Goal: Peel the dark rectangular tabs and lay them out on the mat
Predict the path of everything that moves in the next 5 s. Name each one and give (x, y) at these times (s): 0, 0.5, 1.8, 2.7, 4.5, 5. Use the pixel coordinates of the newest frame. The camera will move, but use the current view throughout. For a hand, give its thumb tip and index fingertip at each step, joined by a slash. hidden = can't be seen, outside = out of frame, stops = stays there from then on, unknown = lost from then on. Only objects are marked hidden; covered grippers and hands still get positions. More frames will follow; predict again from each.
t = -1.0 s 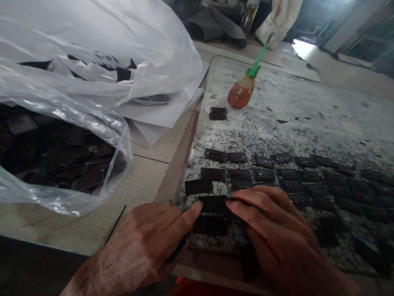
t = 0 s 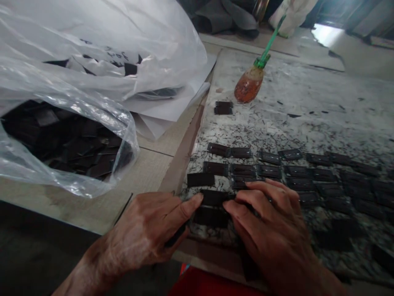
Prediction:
bunch of black tabs: (176, 236) hidden outside (166, 220) (183, 207) (183, 207)
dark rectangular tab: hidden hidden outside (219, 169) (213, 166) (214, 167)
right hand: (232, 211)/(225, 207) (265, 219)/(247, 210) outside (238, 170)/(233, 176) (229, 151)/(228, 160) (228, 164)/(228, 170)

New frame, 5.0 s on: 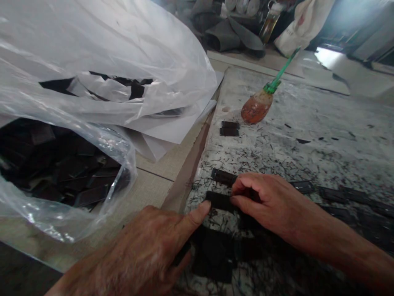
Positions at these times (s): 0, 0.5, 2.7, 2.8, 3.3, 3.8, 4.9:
right hand: (236, 197)/(235, 204) (222, 201)/(216, 207) (263, 210)/(237, 218) (263, 210)/(237, 219) (268, 195)/(244, 198) (272, 190)/(247, 181) (274, 186)/(249, 177)

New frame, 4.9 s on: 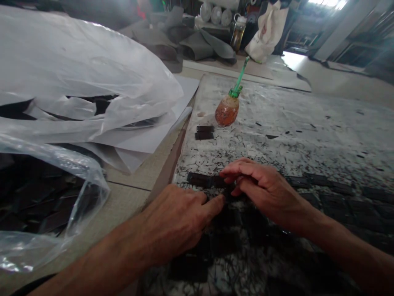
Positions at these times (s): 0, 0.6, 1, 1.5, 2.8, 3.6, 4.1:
left hand: (201, 215)/(221, 206) (203, 215)/(220, 207) (206, 218)/(222, 210) (208, 219)/(222, 212) (205, 214)/(222, 207) unknown
right hand: (241, 183)/(219, 178) (241, 175)/(226, 169) (235, 180)/(222, 174) (238, 171)/(232, 167) (250, 173)/(243, 173) (240, 183)/(237, 186) (237, 182)/(231, 183)

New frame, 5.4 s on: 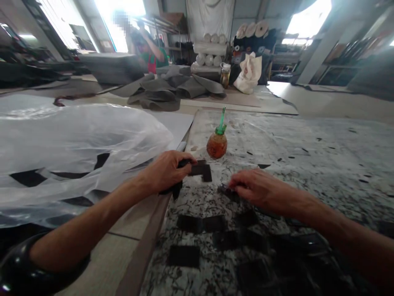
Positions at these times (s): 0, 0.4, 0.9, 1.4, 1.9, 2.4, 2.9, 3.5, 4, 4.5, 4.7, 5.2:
bunch of black tabs: (177, 178) (172, 185) (171, 204) (169, 207) (171, 207) (166, 204) (164, 207) (154, 205) (138, 194) (124, 210) (123, 213) (50, 268)
dark rectangular tab: (206, 173) (204, 173) (200, 181) (200, 181) (200, 181) (200, 181) (198, 180) (193, 187) (198, 189) (200, 192) stops
dark rectangular tab: (228, 192) (231, 190) (226, 187) (219, 191) (226, 198) stops
left hand: (192, 166)/(197, 168) (188, 172)/(194, 172) (187, 189)/(196, 190) (184, 192)/(193, 193) (186, 194)/(194, 193) (183, 191)/(191, 189) (178, 196)/(190, 192) (176, 191)/(188, 185) (159, 173)/(168, 169) (155, 176)/(166, 173) (157, 179)/(164, 175) (131, 190)/(144, 192)
right hand: (238, 188)/(231, 193) (241, 189)/(237, 192) (227, 183)/(225, 186) (240, 188)/(232, 192) (247, 189)/(251, 195) (255, 167)/(240, 164) (205, 183)/(200, 170) (192, 190)/(182, 166) (194, 181)/(184, 181) (190, 184)/(196, 190) (189, 183)/(187, 185) (190, 213)/(179, 215)

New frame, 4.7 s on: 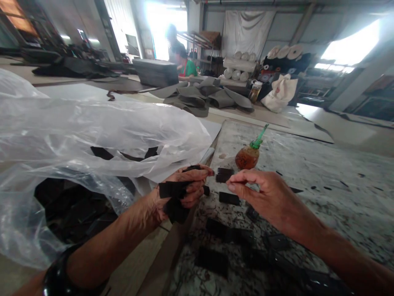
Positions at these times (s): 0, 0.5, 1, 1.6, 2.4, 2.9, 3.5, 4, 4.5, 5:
bunch of black tabs: (176, 198) (159, 224) hidden hidden hidden hidden hidden hidden hidden hidden
left hand: (207, 175)/(211, 173) (214, 179)/(222, 184) unknown
right hand: (231, 186)/(226, 187) (254, 213)/(236, 213) unknown

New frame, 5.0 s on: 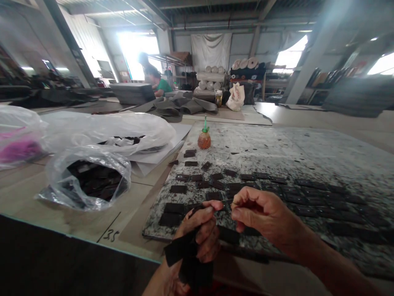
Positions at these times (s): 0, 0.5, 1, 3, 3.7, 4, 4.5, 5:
bunch of black tabs: (191, 256) (196, 252) (198, 253) outside outside outside outside (148, 243)
left hand: (214, 212)/(219, 208) (214, 209)/(220, 209) (220, 212)/(226, 212) (91, 268)/(85, 263) (104, 269)/(101, 266) (107, 268)/(105, 264) (127, 239)/(137, 231) (151, 209)/(157, 207)
right hand: (229, 213)/(235, 215) (233, 208)/(231, 224) (236, 210)/(238, 225) unknown

